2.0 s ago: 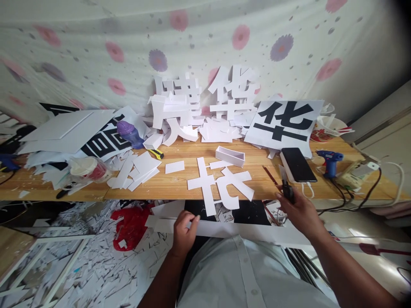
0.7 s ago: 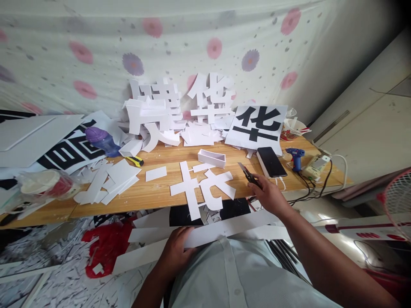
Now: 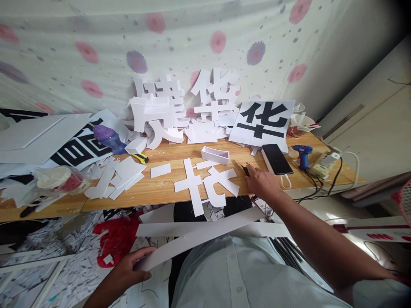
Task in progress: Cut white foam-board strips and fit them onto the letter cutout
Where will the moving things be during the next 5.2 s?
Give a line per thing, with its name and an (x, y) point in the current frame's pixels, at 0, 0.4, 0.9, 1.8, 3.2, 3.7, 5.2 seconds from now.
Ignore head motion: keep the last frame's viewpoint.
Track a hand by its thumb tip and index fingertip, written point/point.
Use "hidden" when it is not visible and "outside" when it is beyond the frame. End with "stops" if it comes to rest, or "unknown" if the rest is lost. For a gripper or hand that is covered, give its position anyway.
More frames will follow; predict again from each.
long white foam-board strip: (202, 234) (205, 231) (197, 212) (207, 235) (123, 194) (125, 193) (126, 191)
black utility knife: (245, 170) (245, 170) (253, 178) stops
left hand: (149, 272)/(157, 249) (144, 277)/(155, 252) (137, 260)/(146, 241) (207, 247)/(211, 230) (186, 170)/(189, 172) (189, 170)/(190, 172) (197, 167)/(196, 168)
right hand: (248, 176)/(248, 167) (247, 175)/(247, 168) (243, 178)/(242, 160) (231, 218)/(223, 215) (227, 188)/(221, 179) stops

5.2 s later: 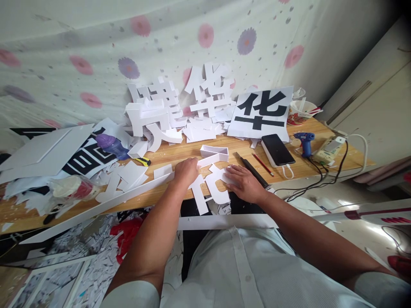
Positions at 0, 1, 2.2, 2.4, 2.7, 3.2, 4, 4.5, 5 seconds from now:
long white foam-board strip: (132, 193) (133, 193) (157, 205) (161, 224) (226, 195) (233, 204) (246, 194) (211, 213) (209, 212)
black utility knife: (253, 172) (253, 172) (253, 172) (253, 172) (253, 172) (253, 172) (252, 168) (290, 175) (285, 188)
left hand: (197, 165)/(197, 166) (195, 168)/(197, 167) (193, 186)/(202, 175) (202, 198)/(209, 185) (216, 212)/(220, 192) (228, 220)/(229, 200) (251, 204)/(246, 184) (256, 195)/(256, 178) (259, 192)/(258, 178)
right hand: (229, 185)/(223, 176) (229, 185)/(223, 176) (227, 178)/(220, 170) (224, 175)/(218, 167) (228, 172)/(221, 166) (247, 204)/(241, 186) (257, 177)/(254, 168) (286, 191)/(282, 185) (288, 197)/(282, 198)

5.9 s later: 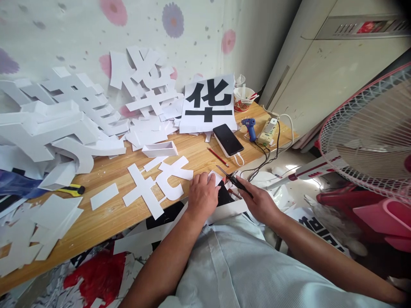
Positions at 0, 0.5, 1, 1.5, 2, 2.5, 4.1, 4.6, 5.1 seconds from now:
right hand: (241, 191)/(236, 176) (238, 195)/(231, 180) (239, 193)/(231, 180) (239, 192)/(230, 180) (239, 189)/(235, 181) (236, 190)/(231, 183) (236, 191)/(229, 179) unknown

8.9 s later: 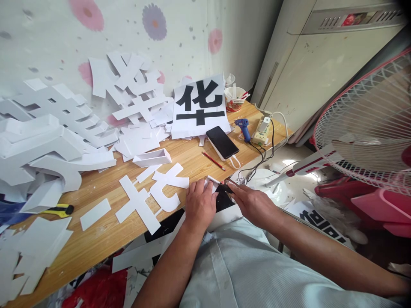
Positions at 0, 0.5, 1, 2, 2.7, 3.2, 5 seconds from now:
black utility knife: (227, 188) (227, 189) (228, 190) (233, 192) (235, 193) (236, 193) (242, 191)
right hand: (233, 195)/(226, 183) (232, 195)/(226, 183) (235, 196)/(226, 184) (240, 198)/(231, 186) (243, 199)/(233, 187) (245, 199)/(235, 189) (250, 200)/(242, 190)

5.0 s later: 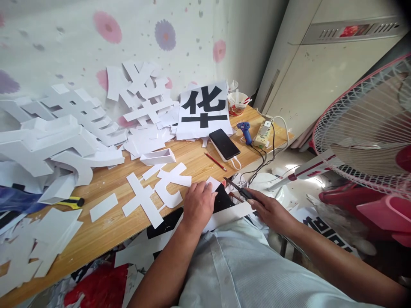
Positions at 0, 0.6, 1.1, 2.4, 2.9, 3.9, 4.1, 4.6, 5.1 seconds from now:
long white foam-board strip: (175, 231) (210, 185) (208, 194) (208, 220) (213, 235) stops
black utility knife: (241, 191) (237, 189) (233, 191) (228, 207) (236, 233) stops
left hand: (214, 193)/(213, 186) (211, 193)/(211, 185) (205, 203)/(210, 192) (214, 226)/(211, 213) (219, 241)/(218, 235) stops
right hand: (249, 199)/(242, 190) (242, 194)/(245, 205) (236, 195)/(238, 206) (229, 216)/(223, 210) (242, 238)/(233, 233) (243, 236)/(238, 234) stops

